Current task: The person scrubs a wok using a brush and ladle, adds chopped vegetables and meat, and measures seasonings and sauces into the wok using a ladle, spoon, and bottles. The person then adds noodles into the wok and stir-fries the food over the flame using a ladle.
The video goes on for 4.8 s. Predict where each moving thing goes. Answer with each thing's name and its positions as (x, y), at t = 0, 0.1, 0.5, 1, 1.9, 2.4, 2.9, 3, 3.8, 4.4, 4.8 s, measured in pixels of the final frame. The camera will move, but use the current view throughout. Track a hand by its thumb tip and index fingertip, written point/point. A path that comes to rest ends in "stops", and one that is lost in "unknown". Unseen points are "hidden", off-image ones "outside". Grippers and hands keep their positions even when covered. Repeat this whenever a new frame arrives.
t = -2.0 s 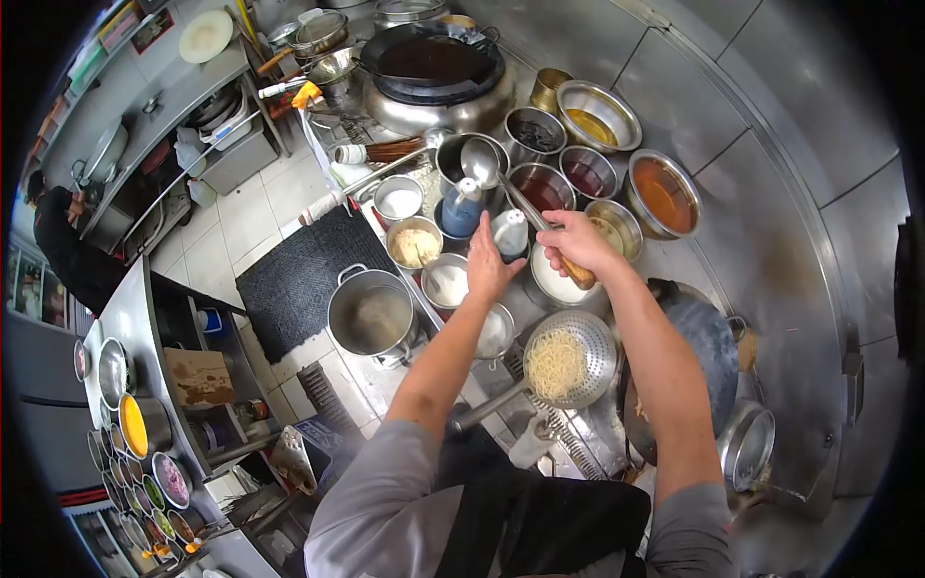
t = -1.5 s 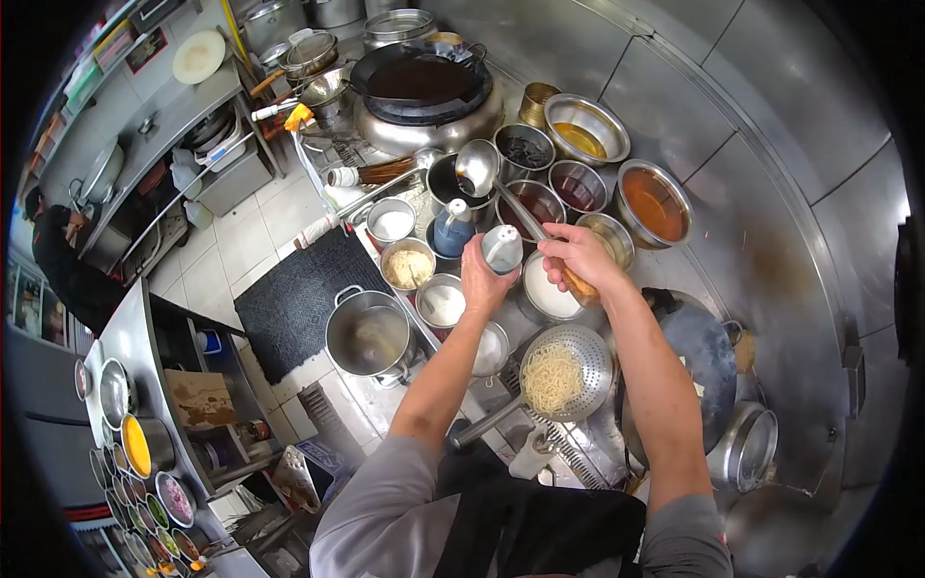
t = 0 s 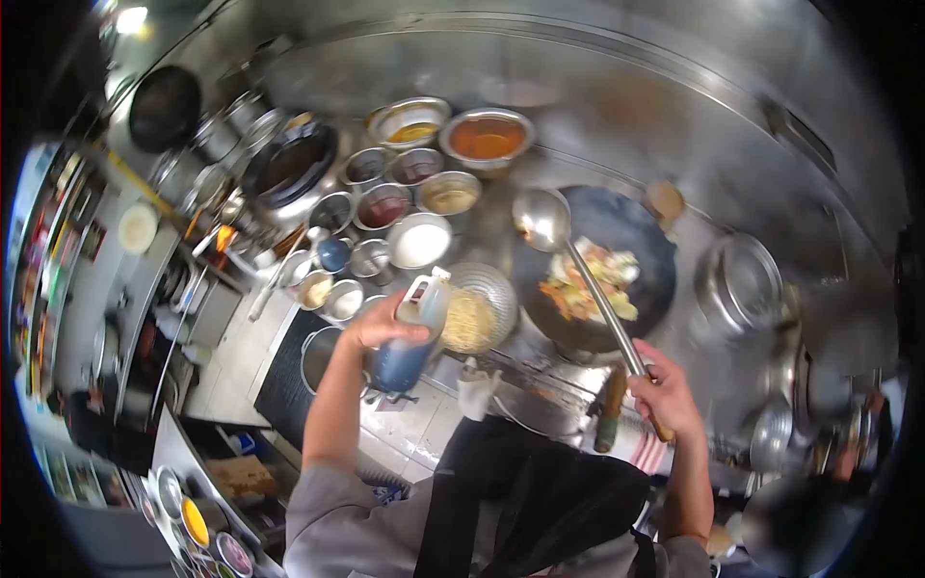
long steel ladle with wooden handle: (594, 289) (650, 321) (645, 358) (636, 313) (366, 176) (368, 171) (485, 152) (525, 175) (640, 305) (653, 326) (621, 334)
partly filled sauce squeeze bottle: (410, 332) (444, 326) (542, 314) (414, 257) (362, 253) stops
full dark sauce squeeze bottle: (332, 253) (332, 253) (332, 253) (332, 253) (332, 253) (332, 249) (322, 240) (317, 239) (433, 301) (528, 299) (382, 291)
left hand: (427, 337)/(430, 297) (469, 329)/(470, 300) (567, 328)/(556, 309) (430, 260)/(397, 228) (321, 254)/(292, 250) (340, 259)/(299, 239) (337, 241)/(313, 239) (331, 238)/(310, 238) (437, 296)/(432, 264) (546, 293)/(540, 274) (384, 289)/(368, 257)
right hand: (631, 377)/(632, 339) (662, 408)/(670, 371) (659, 446)/(662, 416) (649, 400)/(658, 369) (375, 200)/(387, 185) (377, 195)/(389, 183) (521, 213)/(516, 195) (552, 248)/(559, 223) (645, 383)/(654, 350) (654, 404)/(661, 373) (639, 392)/(638, 373)

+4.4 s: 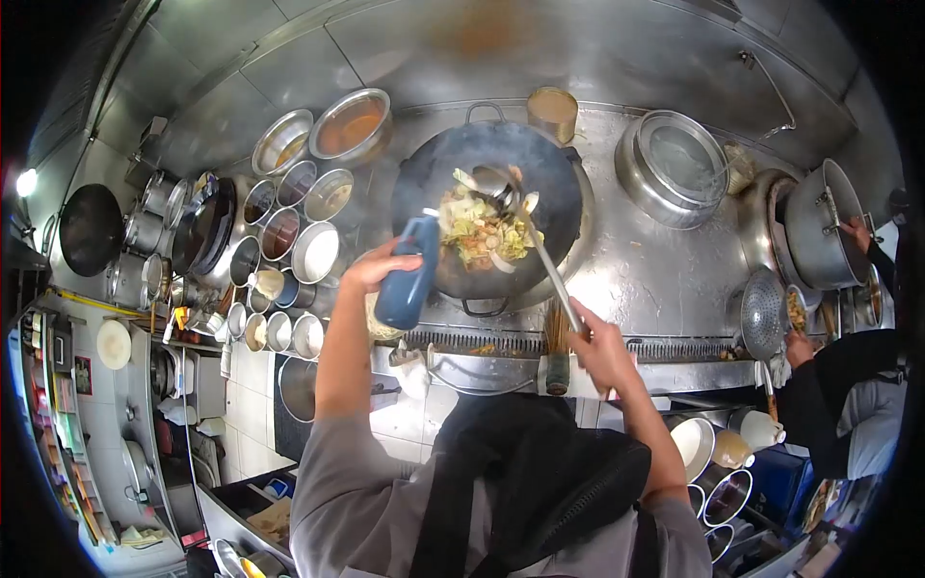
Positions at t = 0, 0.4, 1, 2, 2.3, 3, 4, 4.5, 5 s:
long steel ladle with wooden handle: (543, 253) (510, 274) (500, 222) (555, 314) (562, 269) (496, 267) (560, 280) (580, 279) (292, 338)
full dark sauce squeeze bottle: (409, 272) (278, 322) (218, 313) (250, 294) stops
left hand: (415, 262)/(416, 242) (273, 320)/(259, 296) (218, 300)/(199, 313) (376, 315)/(369, 305) (502, 317)/(493, 310) (499, 315)/(493, 312) (496, 316)/(489, 313) (499, 317)/(488, 307) (295, 324)/(305, 322)
right hand: (574, 338)/(574, 301) (545, 333)/(547, 308) (521, 288)/(523, 255) (628, 409)/(609, 354) (596, 348)/(599, 315) (567, 320)/(543, 294) (621, 343)/(610, 313) (615, 355)/(610, 333) (282, 390)/(275, 316)

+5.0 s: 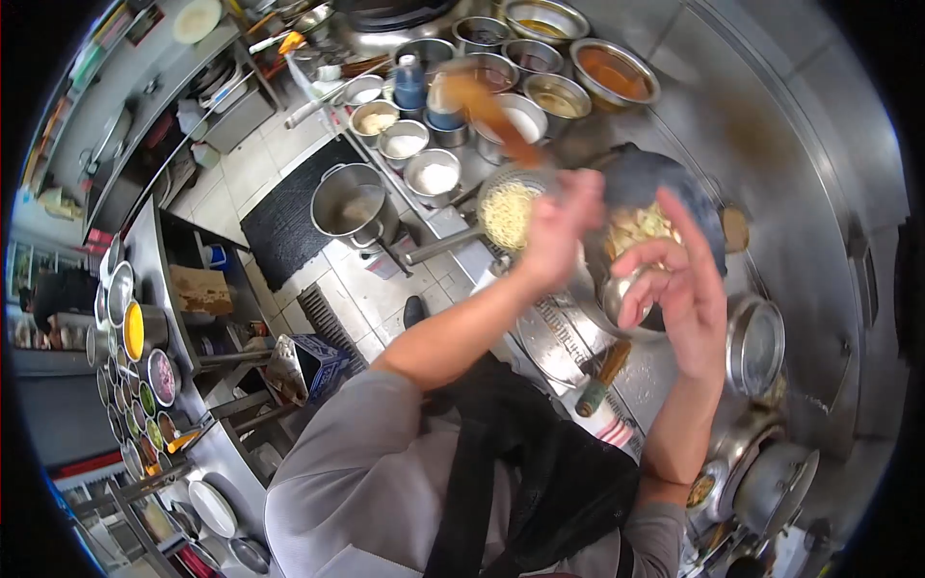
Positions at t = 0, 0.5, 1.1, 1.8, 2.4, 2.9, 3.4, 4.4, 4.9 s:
long steel ladle with wooden handle: (556, 191) (244, 221) (236, 195) (252, 188) (247, 182) (249, 175) (244, 174) (245, 149) (254, 159)
small metal seasoning spoon: hidden (372, 128) (337, 96) (361, 96) (384, 97) (378, 100) (376, 105) (384, 104) (339, 129)
left hand: (588, 190)/(588, 196) (197, 223)/(207, 241) (207, 194)/(215, 207) (222, 186)/(231, 200) (217, 180)/(224, 193) (219, 171)/(227, 186) (216, 170)/(223, 184) (214, 144)/(222, 157) (212, 157)/(220, 172)
right hand: (678, 284)/(662, 195) (383, 137)/(406, 138) (351, 103)/(351, 101) (366, 98)/(365, 94) (408, 85)/(407, 92) (392, 91)/(393, 99) (392, 94)/(393, 102) (420, 94)/(416, 100) (364, 137)/(364, 135)

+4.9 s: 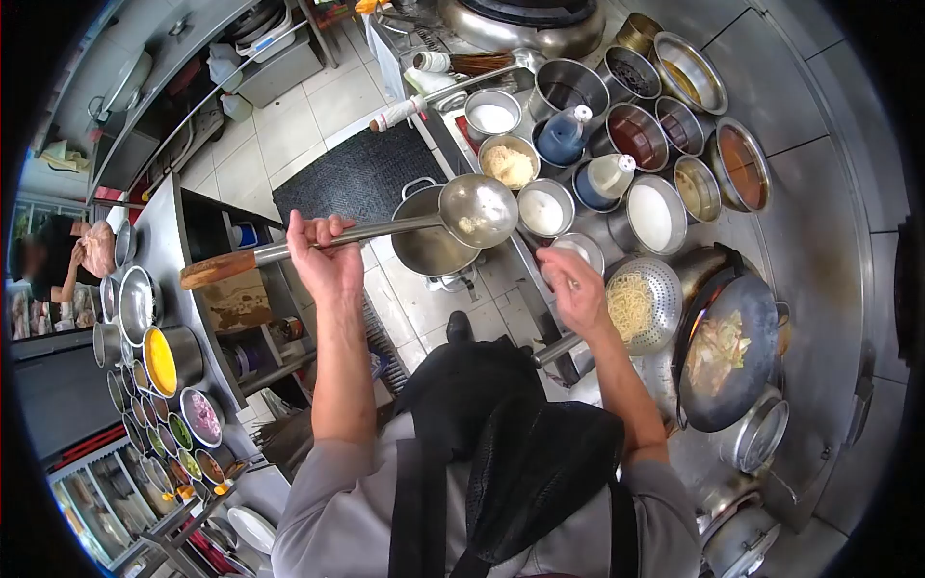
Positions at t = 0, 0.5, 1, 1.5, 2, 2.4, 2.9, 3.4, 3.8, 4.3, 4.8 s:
long steel ladle with wooden handle: (369, 231) (365, 256) (372, 248) (396, 247) (409, 255) (410, 265) (433, 268) (468, 272) (447, 274) (413, 277) (425, 266)
small metal seasoning spoon: (529, 241) (563, 226) (570, 233) (591, 236) (602, 269) (606, 279) (633, 294) (631, 292) (626, 292) (603, 272) (620, 278)
left hand: (290, 215)/(309, 242) (287, 240)/(305, 270) (303, 228)/(321, 258) (324, 223)/(341, 257) (328, 231)/(347, 267) (330, 243)/(347, 280) (351, 241)/(365, 281) (401, 233)/(413, 268) (378, 238)/(389, 274) (338, 248)/(351, 285) (354, 235)/(369, 270)
right hand: (558, 262)/(552, 251) (582, 221)/(572, 223) (605, 239)/(593, 236) (628, 244)/(616, 239) (632, 263)/(622, 264) (635, 285)/(622, 280) (662, 308)/(650, 300) (669, 310)/(656, 301) (662, 308)/(650, 300) (629, 275)/(619, 272) (658, 292)/(646, 286)

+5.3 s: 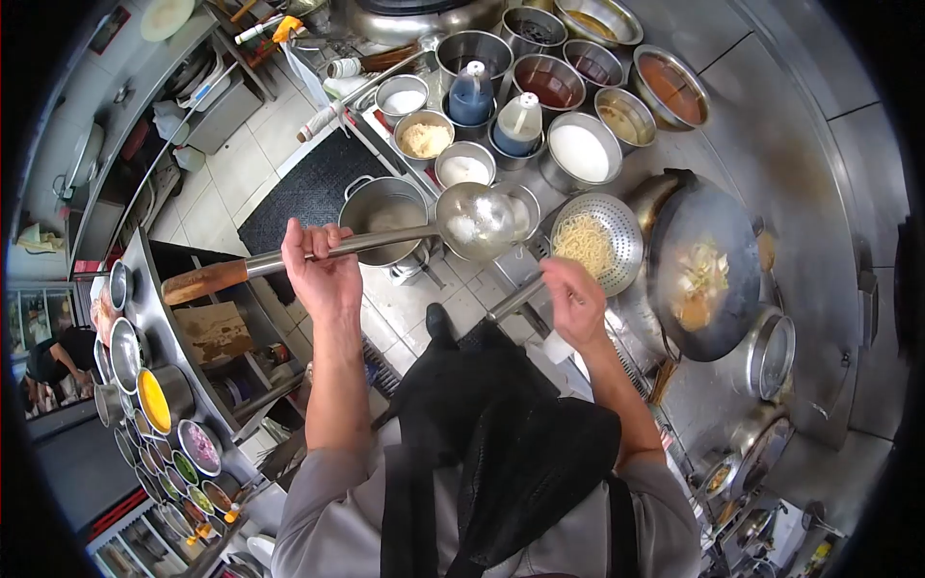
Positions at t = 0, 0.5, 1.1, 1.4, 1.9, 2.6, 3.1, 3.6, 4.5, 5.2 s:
long steel ladle with wooden handle: (361, 241) (450, 338) (745, 400) (729, 391) (718, 388) (711, 377) (726, 380) (707, 349) (717, 384) (725, 396)
perforated steel strainer with handle: (596, 246) (596, 246) (596, 246) (600, 248) (592, 248) (618, 255) (640, 247) (674, 249) (726, 278) (720, 243)
clump of yellow noodles: (582, 246) (582, 246) (582, 246) (582, 246) (594, 265) (622, 275) (641, 266) (676, 272) (724, 279) (721, 311)
left hand: (287, 223)/(304, 256) (351, 368)/(376, 383) (660, 388)/(682, 372) (539, 342)/(547, 320) (549, 321)/(542, 325) (559, 362)/(561, 352) (579, 358)/(579, 346) (618, 371)/(619, 359) (663, 350)/(662, 329) (654, 337)/(658, 315)
right hand: (551, 272)/(548, 259) (586, 356)/(592, 300) (724, 440)/(717, 432) (703, 432)/(707, 423) (719, 425)/(707, 414) (699, 416)/(689, 406) (699, 413)/(713, 402) (696, 414)/(711, 389) (682, 461)/(696, 440) (692, 449)/(703, 434)

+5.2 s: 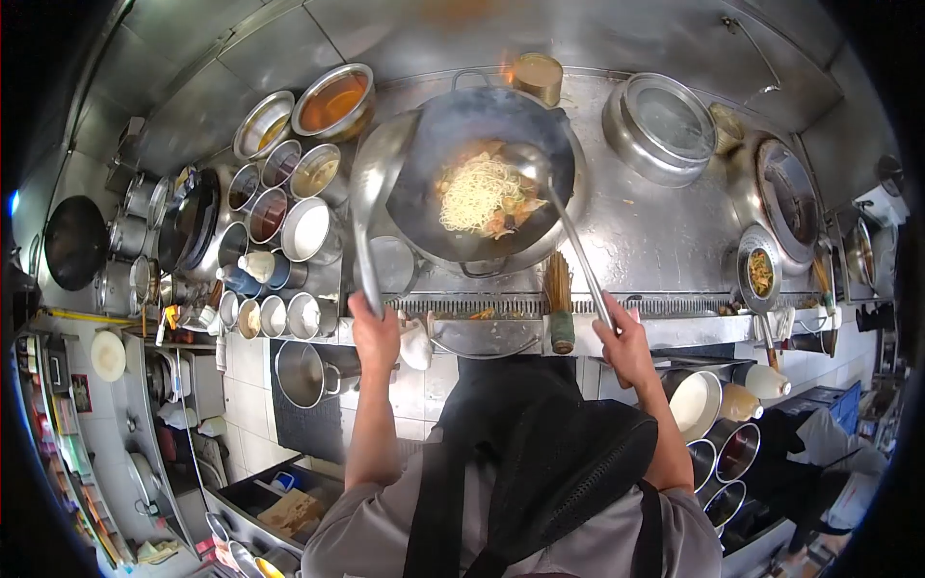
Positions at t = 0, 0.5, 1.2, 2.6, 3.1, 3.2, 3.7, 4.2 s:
long steel ladle with wooden handle: (574, 241) (493, 207) (584, 261) (504, 193) (538, 244) (559, 244) (572, 234) (512, 207)
perforated steel strainer with handle: (380, 176) (360, 276) (369, 267) stops
white folded cloth: (415, 344) (415, 344) (411, 340) (416, 320) (451, 286) (459, 277) (468, 272) (468, 270)
left hand: (387, 307)/(368, 293) (374, 365)/(372, 358) (416, 349)/(390, 329) (398, 308)/(427, 299) (428, 274)/(456, 266) (441, 265)/(465, 260) (476, 261)/(476, 256) (476, 263)/(476, 258)
right hand: (596, 326)/(603, 295) (543, 263)/(537, 231) (676, 335)/(649, 288) (523, 239)/(530, 216) (622, 294)/(598, 267) (646, 296)/(621, 269) (628, 296)/(621, 262) (528, 257)/(537, 230)

